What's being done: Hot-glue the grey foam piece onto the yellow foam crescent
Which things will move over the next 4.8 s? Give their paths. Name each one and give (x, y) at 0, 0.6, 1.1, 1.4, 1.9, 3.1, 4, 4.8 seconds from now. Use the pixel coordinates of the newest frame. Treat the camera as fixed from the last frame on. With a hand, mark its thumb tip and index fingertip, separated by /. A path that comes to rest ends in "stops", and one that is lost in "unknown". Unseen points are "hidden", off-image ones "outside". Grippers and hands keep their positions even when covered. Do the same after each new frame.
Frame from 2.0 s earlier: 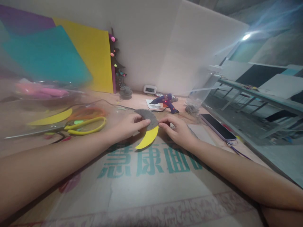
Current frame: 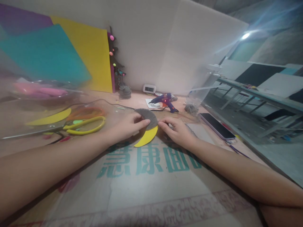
right hand: (159, 123)/(160, 129) (159, 124)/(157, 128) (151, 132)/(156, 133) (152, 131)/(154, 133) (155, 126)/(157, 131) (168, 122)/(165, 122) (163, 119)/(162, 123) (168, 121)/(163, 122)

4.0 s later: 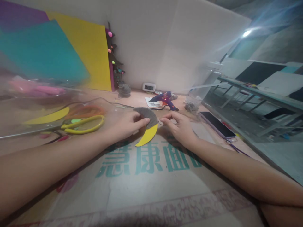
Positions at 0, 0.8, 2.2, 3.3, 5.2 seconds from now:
yellow crescent partly wrapped in grey yarn: (151, 125) (152, 126) (151, 125) (152, 121) (142, 104)
grey yarn strand: (160, 123) (161, 124) (160, 124) hidden (181, 113)
left hand: (151, 120)/(143, 128) (150, 120)/(143, 129) (150, 118)/(144, 125) (149, 116)/(144, 125) (135, 103)/(137, 107)
right hand: (162, 118)/(162, 121) (168, 120)/(163, 121) (163, 118)/(160, 117) (154, 129)/(158, 130) (217, 107)/(207, 102)

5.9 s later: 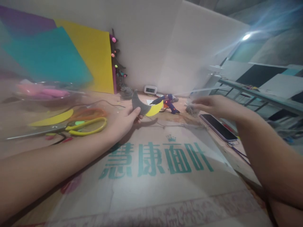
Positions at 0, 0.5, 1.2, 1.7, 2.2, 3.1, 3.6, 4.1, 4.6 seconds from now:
yellow crescent partly wrapped in grey yarn: (147, 110) (151, 115) (152, 115) (152, 114) (147, 110) stops
blue hot glue gun: (167, 100) (167, 100) (167, 100) (184, 93) (174, 114) (175, 118) (171, 120) stops
left hand: (142, 108)/(142, 113) (144, 113)/(143, 120) (145, 114)/(142, 121) (146, 114)/(146, 118) (144, 111)/(143, 112) stops
right hand: (195, 103)/(194, 98) (177, 109)/(177, 104) (165, 108)/(166, 105) (176, 101)/(174, 102) (164, 120)/(165, 119) (166, 124)/(165, 119) (164, 125)/(170, 127) (161, 126)/(169, 129) (162, 125)/(168, 128)

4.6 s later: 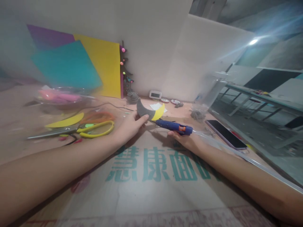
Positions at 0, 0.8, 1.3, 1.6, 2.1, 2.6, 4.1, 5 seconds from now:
blue hot glue gun: (175, 127) (175, 127) (176, 126) (177, 126) (178, 124) (178, 123) hidden (189, 106)

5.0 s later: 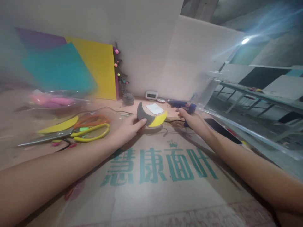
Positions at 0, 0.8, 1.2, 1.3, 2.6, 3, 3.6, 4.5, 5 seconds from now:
yellow crescent partly wrapped in grey yarn: (151, 120) (152, 122) (149, 117) (148, 117) (104, 59) (102, 54) (96, 43) (156, 124) (156, 122)
blue hot glue gun: (184, 106) (167, 102) stops
grey yarn strand: (165, 131) (165, 131) (165, 131) (165, 131) (159, 96) (150, 70) (153, 134) (151, 134) (162, 130)
left hand: (147, 120)/(145, 125) (148, 121)/(147, 124) (146, 119)/(144, 123) (146, 118)/(144, 123) (97, 64)/(102, 63) unknown
right hand: (180, 108)/(178, 112) (166, 107)/(167, 109) unknown

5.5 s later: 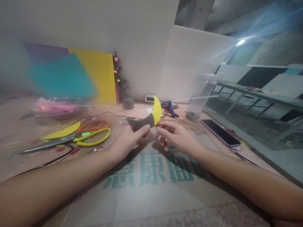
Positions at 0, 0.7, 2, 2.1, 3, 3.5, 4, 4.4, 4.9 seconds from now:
yellow crescent partly wrapped in grey yarn: (152, 119) (159, 130) (164, 138) (164, 139) (155, 125) (153, 122) (159, 131) (160, 133) (168, 148)
grey yarn strand: (156, 131) (169, 139) hidden hidden (165, 132) (168, 133) hidden hidden hidden
left hand: (150, 126)/(148, 135) (156, 136)/(155, 136) (161, 146)/(156, 152) (161, 146)/(155, 153) (155, 131)/(150, 136) (152, 127)/(150, 131) (156, 137)/(154, 141) (157, 139)/(155, 144) (163, 154)/(160, 159)
right hand: (157, 130)/(153, 127) (163, 124)/(165, 130) (170, 135)/(171, 137) (169, 136)/(171, 138) (168, 137)/(170, 130) (163, 129)/(161, 131) (168, 140)/(166, 143) (168, 148)/(169, 152) (172, 145)/(173, 147)

